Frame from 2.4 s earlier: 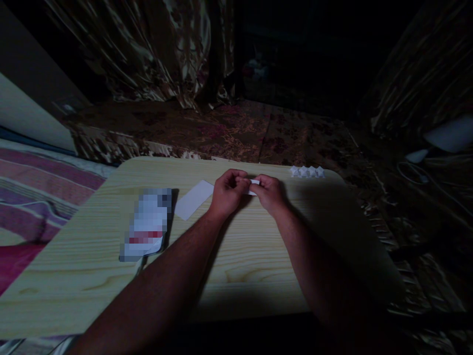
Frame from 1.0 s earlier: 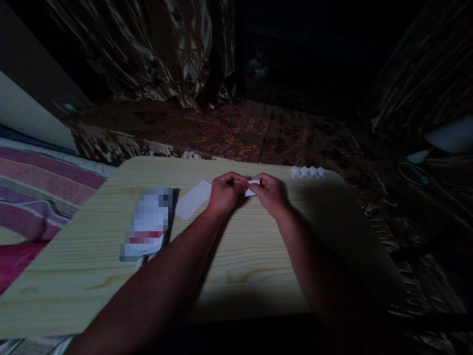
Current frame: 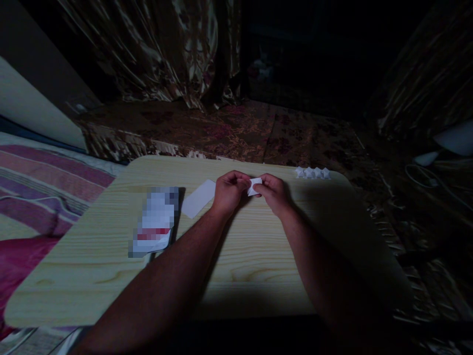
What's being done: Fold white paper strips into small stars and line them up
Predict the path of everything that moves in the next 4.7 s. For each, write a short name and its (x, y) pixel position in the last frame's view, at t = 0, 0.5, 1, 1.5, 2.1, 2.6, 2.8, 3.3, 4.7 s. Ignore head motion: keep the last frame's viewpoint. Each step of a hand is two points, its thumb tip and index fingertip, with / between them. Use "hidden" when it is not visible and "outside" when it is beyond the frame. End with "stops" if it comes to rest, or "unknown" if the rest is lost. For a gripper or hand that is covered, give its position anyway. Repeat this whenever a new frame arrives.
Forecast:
folded white paper piece: (255, 185) (256, 185) (255, 184) (256, 186) (255, 184) (256, 181) (252, 176) (253, 177) (249, 182)
right hand: (253, 185)/(255, 185) (255, 187)/(256, 186) (255, 187)/(255, 186) (255, 188)/(257, 190) (254, 187)/(257, 188) (259, 179)/(262, 172) (261, 175)/(267, 175) (256, 180)/(260, 180) (252, 183)/(254, 183)

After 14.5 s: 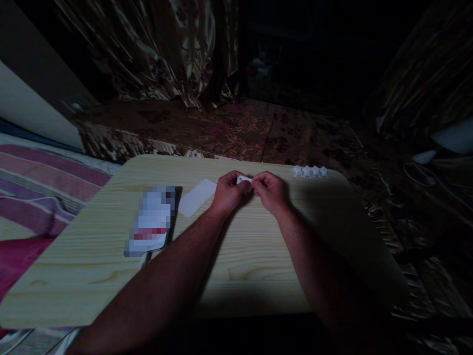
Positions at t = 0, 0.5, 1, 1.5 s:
left hand: (249, 184)/(248, 183) (247, 182)/(247, 184) (250, 181)/(249, 183) (249, 183)/(244, 173)

